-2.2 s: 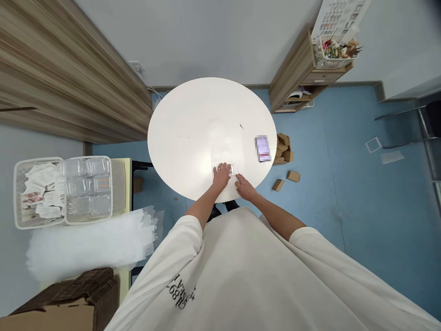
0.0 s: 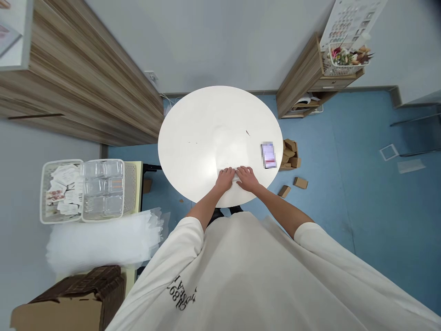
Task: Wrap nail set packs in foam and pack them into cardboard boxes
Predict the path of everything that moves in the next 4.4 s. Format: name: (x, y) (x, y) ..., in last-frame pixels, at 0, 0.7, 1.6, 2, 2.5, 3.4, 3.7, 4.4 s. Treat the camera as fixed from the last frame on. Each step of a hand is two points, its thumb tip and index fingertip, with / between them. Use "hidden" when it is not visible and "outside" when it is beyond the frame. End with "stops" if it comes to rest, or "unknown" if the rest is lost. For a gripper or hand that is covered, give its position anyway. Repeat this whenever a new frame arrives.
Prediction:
white foam wrap sheet: (232, 155) (228, 158) (231, 156) (229, 158) (229, 159) (221, 159) stops
left hand: (230, 181)/(235, 173) (227, 180)/(226, 178) (225, 178)/(229, 166) (230, 177)/(234, 168) (228, 177)/(233, 169) (216, 177)/(215, 168) (215, 175)/(209, 174) (217, 175)/(212, 173)
right hand: (239, 181)/(235, 172) (233, 179)/(234, 176) (241, 172)/(245, 163) (242, 173)/(247, 170) (243, 174)/(243, 173) (230, 177)/(228, 168) stops

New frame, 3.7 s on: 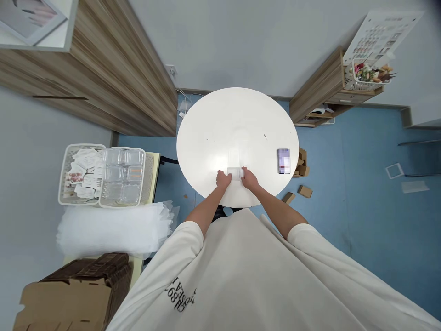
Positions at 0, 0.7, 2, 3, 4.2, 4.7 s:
white foam wrap sheet: (236, 160) (238, 159) (244, 159) (241, 168) (238, 167) (238, 174)
left hand: (230, 174)/(224, 173) (232, 174)/(226, 172) (240, 181)/(247, 177) (239, 190)/(242, 181) (233, 182)/(237, 170) (234, 188)/(237, 178)
right hand: (243, 178)/(243, 169) (243, 178)/(242, 169) (249, 180)/(245, 171) (247, 189)/(241, 181) (241, 178)/(239, 171) (241, 188)/(239, 180)

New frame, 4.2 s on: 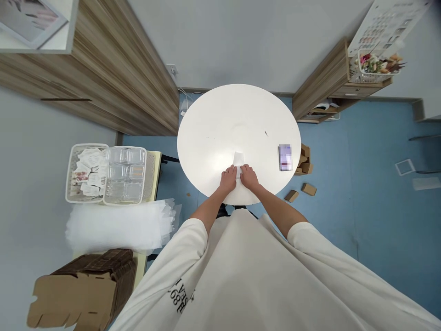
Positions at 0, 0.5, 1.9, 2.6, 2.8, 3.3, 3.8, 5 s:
white foam wrap sheet: (238, 165) (238, 171) (238, 168) (225, 161) (208, 156) (191, 152) stops
left hand: (234, 180)/(238, 167) (235, 186)/(237, 176) (236, 186)/(239, 173) (223, 179)/(225, 167) (207, 174)/(208, 162) (189, 169)/(191, 155) (193, 168)/(194, 155) (197, 224)/(191, 211)
right hand: (242, 175)/(240, 169) (242, 185)/(240, 177) (242, 172)/(243, 172) (226, 165)/(231, 168) (210, 159)/(214, 162) (193, 155)/(195, 157) (202, 158)/(203, 158) (209, 207)/(207, 206)

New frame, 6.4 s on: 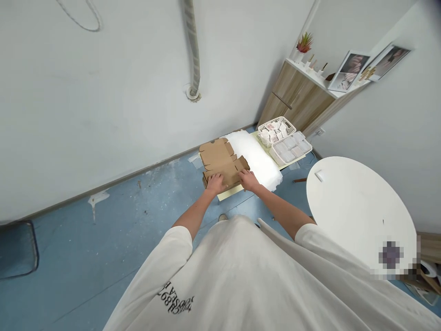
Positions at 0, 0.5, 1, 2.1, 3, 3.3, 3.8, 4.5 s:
brown cardboard mailer box: (222, 163) (222, 163) (221, 161) (248, 148) (358, 206) (363, 212) (359, 211) (347, 211)
left hand: (227, 185)/(224, 179) (227, 188)/(224, 178) (228, 186)/(226, 173) (251, 173)/(252, 159) (356, 225)/(356, 213) (360, 225)/(360, 216) (353, 219)/(352, 214) (337, 218)/(342, 214)
right hand: (242, 180)/(237, 176) (243, 179)/(238, 175) (243, 171)/(238, 168) (261, 168)/(255, 155) (361, 230)/(361, 216) (364, 232)/(364, 221) (358, 229)/(355, 220) (346, 229)/(345, 222)

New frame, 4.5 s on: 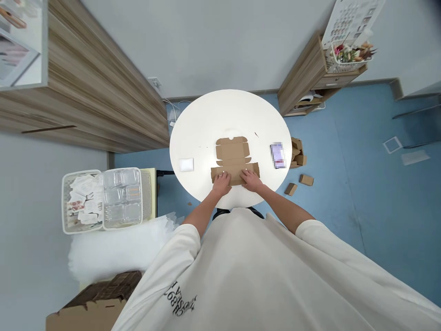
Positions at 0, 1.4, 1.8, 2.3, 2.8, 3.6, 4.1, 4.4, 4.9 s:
left hand: (230, 187)/(231, 176) (231, 181)/(236, 171) (230, 181)/(235, 172) (226, 180)/(231, 171) (222, 182)/(219, 170) (225, 182)/(225, 167) (226, 178)/(226, 174) (225, 178)/(227, 176) (223, 179)/(225, 179)
right hand: (243, 184)/(240, 176) (252, 159)/(249, 156) (239, 178)/(238, 173) (240, 179)/(239, 175) (239, 181)/(238, 177) stops

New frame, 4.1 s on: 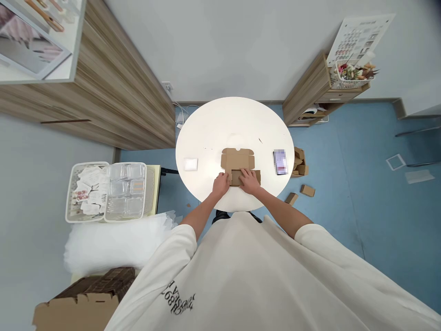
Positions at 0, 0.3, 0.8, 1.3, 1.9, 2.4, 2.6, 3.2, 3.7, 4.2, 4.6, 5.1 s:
right hand: (241, 186)/(240, 181) (241, 186)/(240, 181) (241, 187)/(240, 181) (241, 187)/(240, 181) (241, 187)/(241, 181) (241, 188)/(241, 182) (241, 187)/(241, 181) (259, 187)/(261, 174) (253, 181)/(251, 172) (249, 179)/(249, 179) (248, 179)/(250, 182) (247, 183)/(249, 177)

